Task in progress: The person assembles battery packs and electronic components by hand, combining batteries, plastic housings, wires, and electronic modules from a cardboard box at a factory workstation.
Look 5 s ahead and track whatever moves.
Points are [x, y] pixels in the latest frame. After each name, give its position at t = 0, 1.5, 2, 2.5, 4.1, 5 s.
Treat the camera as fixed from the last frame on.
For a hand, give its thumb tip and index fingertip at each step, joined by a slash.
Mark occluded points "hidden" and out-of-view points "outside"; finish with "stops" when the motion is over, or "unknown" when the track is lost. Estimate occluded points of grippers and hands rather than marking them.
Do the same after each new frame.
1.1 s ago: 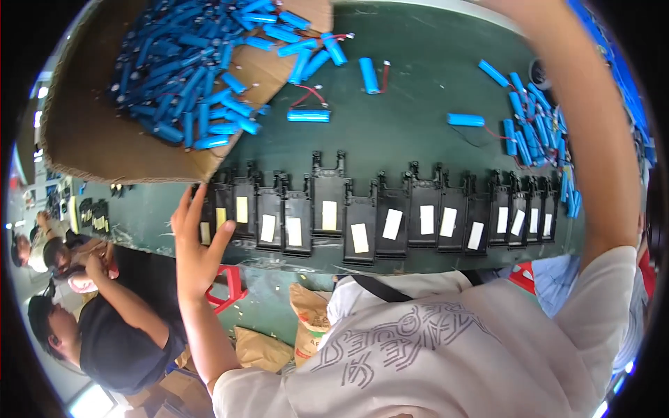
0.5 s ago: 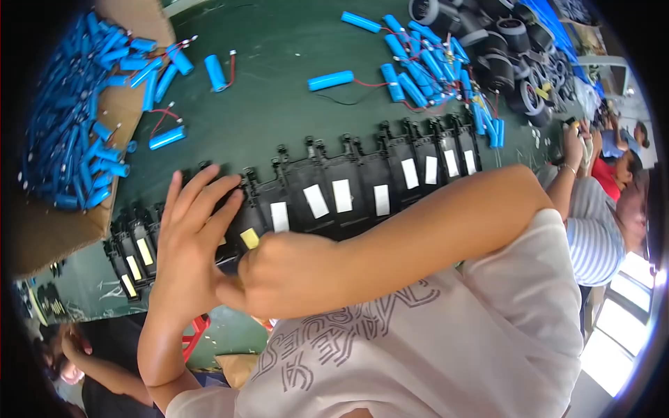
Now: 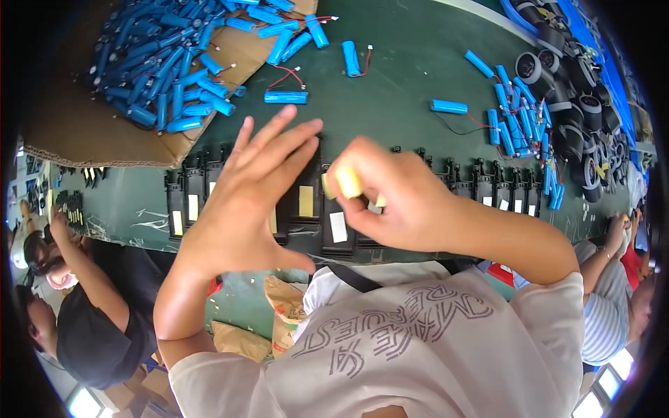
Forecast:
bunch of yellow tape backing papers: [344, 183] [260, 312] [255, 273] [251, 230] [237, 225] hidden
left hand: [300, 252]/[318, 148] [259, 251]/[287, 161] [258, 231]/[284, 160] [265, 251]/[286, 164] [241, 233]/[244, 168] [240, 224]/[244, 168]
right hand: [343, 202]/[341, 184] [303, 314]/[282, 310] [281, 249]/[262, 240] [276, 239]/[258, 219] [247, 223]/[239, 211] [246, 231]/[243, 220]

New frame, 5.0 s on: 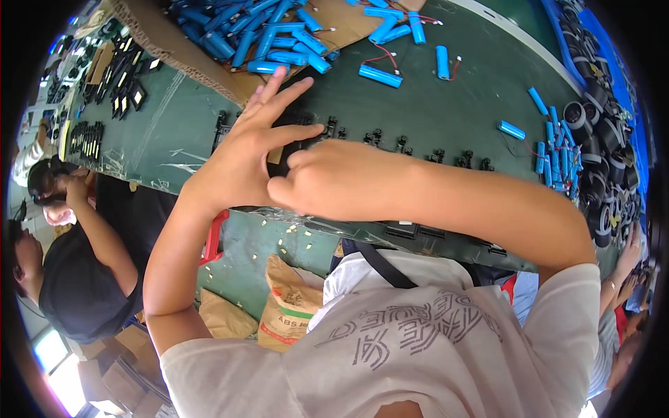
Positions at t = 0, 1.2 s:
left hand: [294, 188]/[319, 131] [433, 174]/[466, 132]
right hand: [304, 196]/[304, 183] [393, 291]/[387, 278]

